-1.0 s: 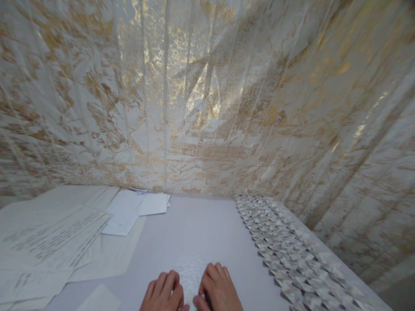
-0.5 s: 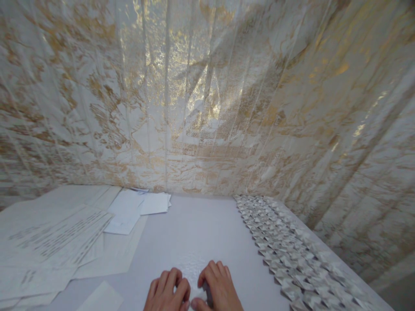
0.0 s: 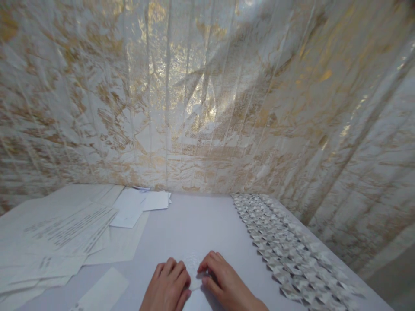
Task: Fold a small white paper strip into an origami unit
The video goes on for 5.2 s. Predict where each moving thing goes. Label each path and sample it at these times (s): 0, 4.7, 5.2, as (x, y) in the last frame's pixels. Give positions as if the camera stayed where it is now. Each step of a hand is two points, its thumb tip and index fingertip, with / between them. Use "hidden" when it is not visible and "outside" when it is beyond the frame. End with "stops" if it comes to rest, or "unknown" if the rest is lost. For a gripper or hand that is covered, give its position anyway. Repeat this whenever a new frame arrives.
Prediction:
small folded white paper: (195, 283) (192, 290) (194, 293)
right hand: (211, 282)/(199, 277) (202, 294)/(195, 294) (193, 297)/(194, 293)

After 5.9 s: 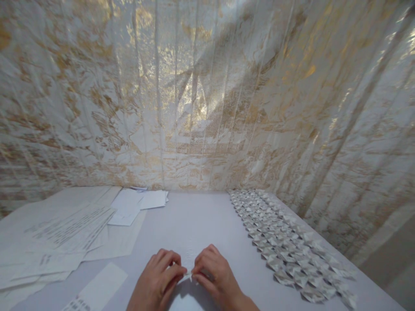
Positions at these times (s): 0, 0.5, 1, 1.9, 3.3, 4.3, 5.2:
left hand: (183, 274)/(187, 278) (184, 283)/(185, 287) (185, 280)/(185, 288) (184, 273)/(183, 282) (184, 269)/(184, 276) unknown
right hand: (189, 274)/(191, 280) (196, 281)/(192, 283) (193, 284)/(193, 284) (196, 275)/(191, 276) (192, 277)/(192, 273) (194, 281)/(190, 279) (195, 274)/(185, 273)

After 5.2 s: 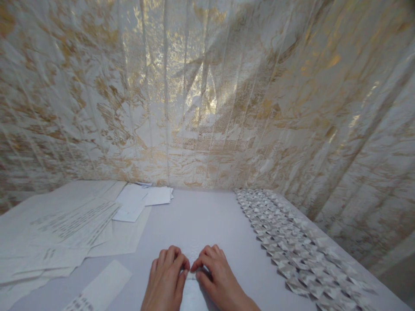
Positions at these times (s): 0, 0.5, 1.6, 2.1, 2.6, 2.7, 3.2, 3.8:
left hand: (182, 271)/(189, 273) (188, 272)/(191, 274) (192, 267)/(194, 269) (198, 270)/(191, 262) (200, 273)/(193, 292) (200, 271)/(191, 291) (194, 274)/(194, 272) (196, 267)/(189, 272)
right hand: (201, 276)/(191, 274) (196, 274)/(191, 276) (202, 273)/(196, 274) (194, 274)/(193, 271) (193, 270)/(197, 277) (192, 269)/(196, 276) (197, 264)/(199, 267) (194, 270)/(200, 266)

